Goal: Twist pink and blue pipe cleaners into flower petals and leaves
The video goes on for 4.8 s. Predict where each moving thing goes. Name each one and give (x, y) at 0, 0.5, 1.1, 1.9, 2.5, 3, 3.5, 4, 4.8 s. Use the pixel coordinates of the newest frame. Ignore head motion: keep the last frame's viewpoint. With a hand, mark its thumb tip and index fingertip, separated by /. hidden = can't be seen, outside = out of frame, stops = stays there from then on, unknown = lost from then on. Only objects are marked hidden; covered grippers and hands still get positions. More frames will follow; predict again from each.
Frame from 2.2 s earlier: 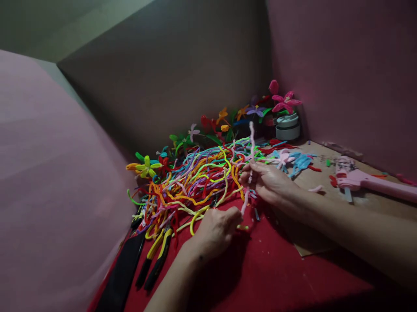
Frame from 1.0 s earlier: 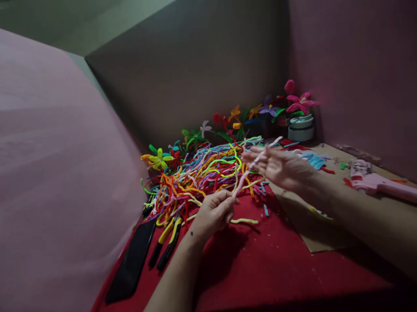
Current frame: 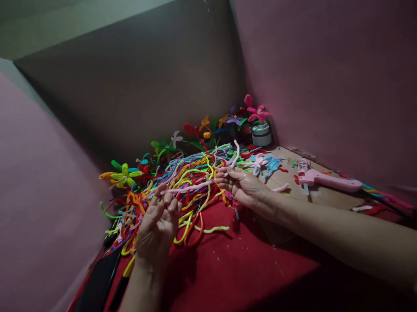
light pink pipe cleaner: (207, 184) (200, 199) (193, 197) (193, 202) (189, 204) (190, 204) (197, 204) (200, 204) (204, 203)
left hand: (172, 202)/(172, 192) (192, 198)/(198, 197) (175, 197)/(182, 195) (190, 199)/(193, 199) (194, 201)/(196, 198) (193, 201)/(195, 198) (202, 203)/(204, 199) (199, 200)/(199, 202) (207, 205)/(209, 208)
right hand: (226, 170)/(225, 170) (219, 183)/(217, 183) (225, 176)/(223, 175) (223, 177)/(220, 174) (220, 183)/(217, 181) (219, 185)/(216, 184) (211, 196)/(209, 198) (214, 192)/(214, 193) (210, 204)/(210, 205)

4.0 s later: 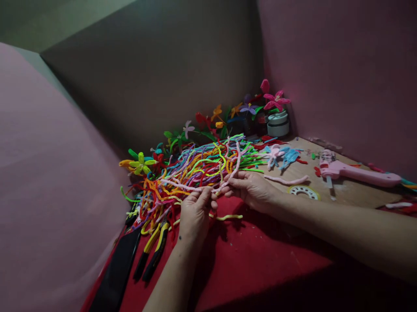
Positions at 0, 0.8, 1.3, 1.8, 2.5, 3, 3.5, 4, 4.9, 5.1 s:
left hand: (212, 187)/(213, 189) (221, 192)/(222, 195) (225, 194)/(224, 192) (223, 193)/(225, 193) (222, 193)/(225, 194) (222, 191)/(222, 191) (214, 187)/(216, 186) (209, 187)/(211, 187) (224, 189)/(223, 195) (208, 183)/(209, 185)
right hand: (227, 180)/(228, 181) (224, 191)/(223, 192) (222, 195)/(225, 196) (221, 198)/(224, 199) (221, 204)/(227, 209) (221, 202)/(227, 211) (220, 204)/(224, 209) (223, 204)/(228, 209) (220, 204)/(224, 209) (222, 200)/(227, 205)

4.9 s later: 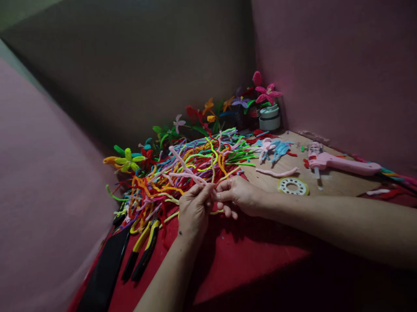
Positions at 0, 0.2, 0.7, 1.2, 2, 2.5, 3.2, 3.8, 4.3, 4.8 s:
light pink pipe cleaner: (199, 180) (202, 178) (208, 169) (204, 171) (201, 177) (200, 177) (202, 177) (203, 176) stops
left hand: (215, 183)/(214, 189) (198, 178)/(200, 180) outside (220, 178)/(217, 181) (210, 178)/(210, 186) (208, 176)/(208, 185) (208, 178)/(209, 180) (213, 181)/(210, 183) (214, 179)/(212, 184) (216, 182)/(213, 186)
right hand: (210, 198)/(215, 203) (213, 195)/(218, 199) (217, 188)/(219, 191) (215, 190)/(221, 197) (213, 193)/(220, 201) (211, 196)/(219, 202) (213, 197)/(219, 201) (217, 193)/(220, 199) stops

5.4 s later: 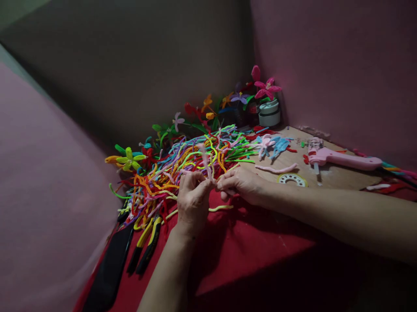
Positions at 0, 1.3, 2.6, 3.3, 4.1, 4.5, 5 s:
light pink pipe cleaner: (209, 174) (208, 191) (205, 182) (204, 185) (215, 193) (213, 201) (214, 196)
left hand: (212, 183)/(216, 184) (211, 196)/(207, 207) (204, 182)/(206, 188) (202, 184)/(201, 195) (208, 186)/(210, 189) (212, 189)/(212, 193) (207, 186)/(209, 190)
right hand: (221, 190)/(224, 194) (212, 201)/(218, 208) (212, 190)/(215, 193) (216, 174)/(207, 172) (215, 194)/(217, 200) (215, 195)/(217, 201) (209, 203)/(217, 211)

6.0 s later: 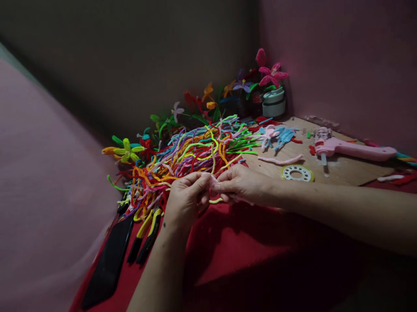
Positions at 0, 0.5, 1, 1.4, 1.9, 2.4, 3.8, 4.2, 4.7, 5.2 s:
light pink pipe cleaner: (214, 183) (217, 186) (216, 186) (220, 189) (225, 166) (219, 168) (219, 175) stops
left hand: (209, 174)/(214, 179) (211, 174)/(213, 182) (211, 173)/(213, 183) (213, 173)/(215, 176) (231, 191)/(241, 183) (215, 185)/(215, 180) (219, 185)/(219, 187) (220, 185)/(218, 190) (220, 184)/(217, 188) (217, 184)/(214, 182)
right hand: (210, 187)/(225, 201) (212, 186)/(217, 200) (212, 189)/(219, 201) (215, 187)/(216, 193) (222, 168)/(227, 173) (219, 174)/(224, 174) (210, 182)/(221, 184) (213, 182)/(220, 185) (216, 184)/(219, 185) (220, 178)/(219, 176)

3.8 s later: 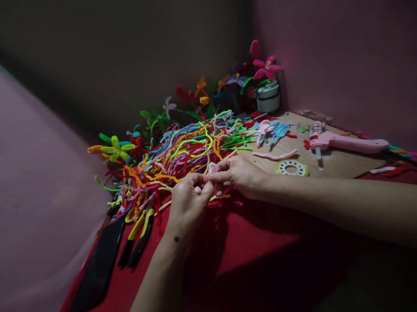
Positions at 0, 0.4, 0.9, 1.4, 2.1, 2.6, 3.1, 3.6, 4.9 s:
left hand: (213, 183)/(213, 185) (213, 182)/(211, 188) (213, 182)/(210, 186) (210, 182)/(207, 180) (206, 185)/(205, 195) (207, 186)/(208, 197) (210, 183)/(197, 170) (213, 180)/(208, 185) (219, 179)/(218, 191)
right hand: (203, 180)/(214, 182) (206, 179)/(214, 182) (209, 182)/(213, 182) (213, 175)/(212, 173) (214, 179)/(216, 180) (205, 177)/(212, 187) (212, 175)/(215, 179) (211, 179)/(214, 182) (212, 171)/(215, 173)

